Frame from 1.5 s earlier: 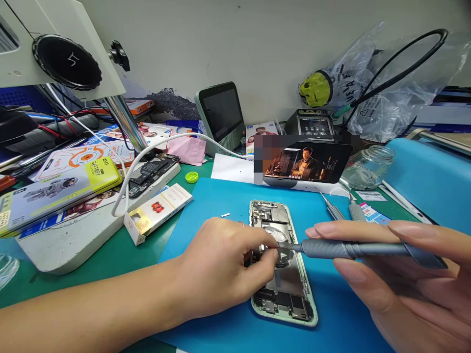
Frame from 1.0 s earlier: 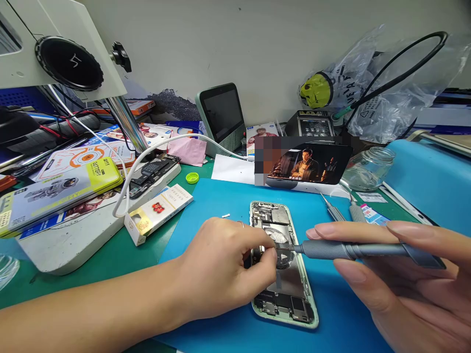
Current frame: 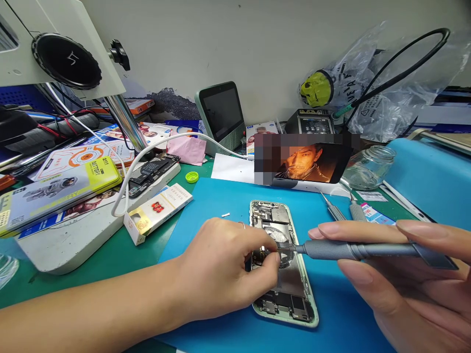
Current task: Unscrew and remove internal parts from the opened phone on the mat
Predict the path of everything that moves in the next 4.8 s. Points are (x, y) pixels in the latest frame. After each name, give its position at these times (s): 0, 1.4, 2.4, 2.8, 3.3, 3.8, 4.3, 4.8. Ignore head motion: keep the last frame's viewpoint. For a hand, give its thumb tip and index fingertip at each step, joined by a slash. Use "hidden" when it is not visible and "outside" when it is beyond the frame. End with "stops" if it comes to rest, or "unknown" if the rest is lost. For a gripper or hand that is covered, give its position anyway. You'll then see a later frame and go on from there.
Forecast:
grey precision screwdriver: (369, 252) (367, 250) (366, 249) (366, 249) (366, 249) (366, 249) (396, 226) (329, 250)
left hand: (271, 254)/(278, 258) (268, 251)/(275, 263) (268, 251)/(277, 262) (269, 251)/(281, 256) (269, 251)/(278, 258) (264, 246)/(266, 252) (294, 340)/outside unknown
right hand: (339, 251)/(401, 222) (335, 250)/(387, 219) (338, 249)/(393, 219) (334, 250)/(390, 217) (338, 248)/(393, 216) (337, 248)/(400, 214) (357, 234)/(463, 172) (317, 264)/(369, 215)

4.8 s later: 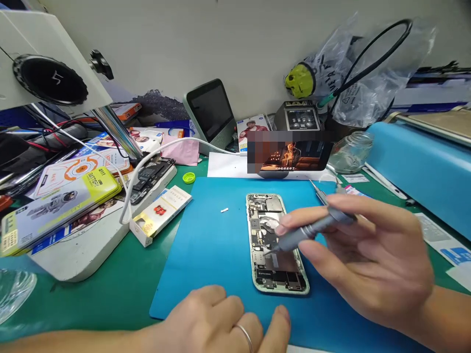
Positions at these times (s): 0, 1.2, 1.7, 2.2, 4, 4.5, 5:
grey precision screwdriver: (309, 231) (290, 232) hidden hidden hidden hidden (268, 246)
right hand: (303, 243)/(333, 202) (280, 250)/(279, 218) unknown

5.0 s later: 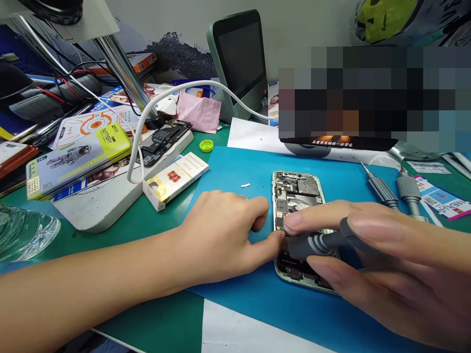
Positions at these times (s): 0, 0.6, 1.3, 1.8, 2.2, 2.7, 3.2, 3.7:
grey precision screwdriver: (328, 242) (333, 234) (350, 231) (360, 220) (443, 226) (437, 207) (439, 218) (435, 218)
small silver metal bracket: (246, 185) (246, 185) (246, 185) (246, 185) (247, 187) (276, 239) hidden hidden
left hand: (276, 235)/(250, 233) (277, 237)/(254, 234) (270, 225)/(250, 236) (239, 190)/(244, 182) (239, 182)/(235, 187) (269, 227)/(259, 235) (280, 245)/(272, 256) (284, 250)/(276, 259)
right hand: (308, 257)/(318, 214) (315, 251)/(325, 205) unknown

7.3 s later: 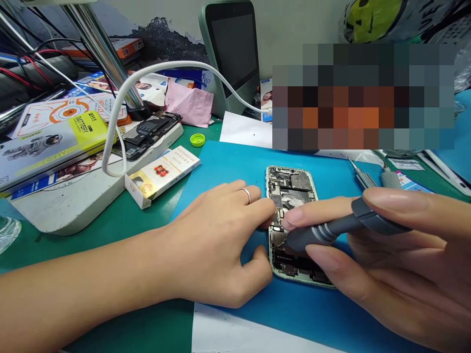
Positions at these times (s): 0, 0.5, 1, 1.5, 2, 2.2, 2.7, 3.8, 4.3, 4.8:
grey precision screwdriver: (339, 227) (337, 228) (333, 239) (335, 242) (328, 239) (330, 240) (335, 242) (332, 244) (365, 223) (339, 225)
left hand: (261, 246)/(264, 239) (261, 245)/(264, 240) (260, 241)/(261, 243) (262, 244)/(259, 244) (268, 232)/(279, 241) (274, 237)/(282, 246) (314, 257)/(293, 256) (273, 233)/(258, 242) (273, 232)/(262, 240) (277, 239)/(265, 238)

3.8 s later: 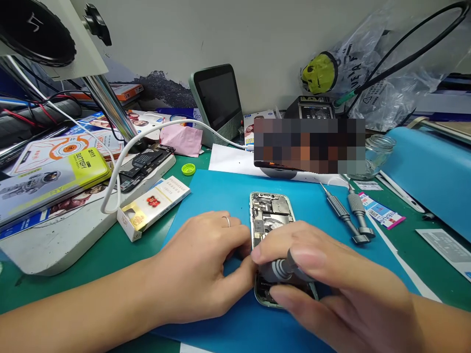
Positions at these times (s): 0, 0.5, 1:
grey precision screwdriver: (283, 268) (305, 248) (293, 250)
right hand: (284, 285)/(285, 256) (293, 266)/(315, 216) (283, 269)/(285, 223)

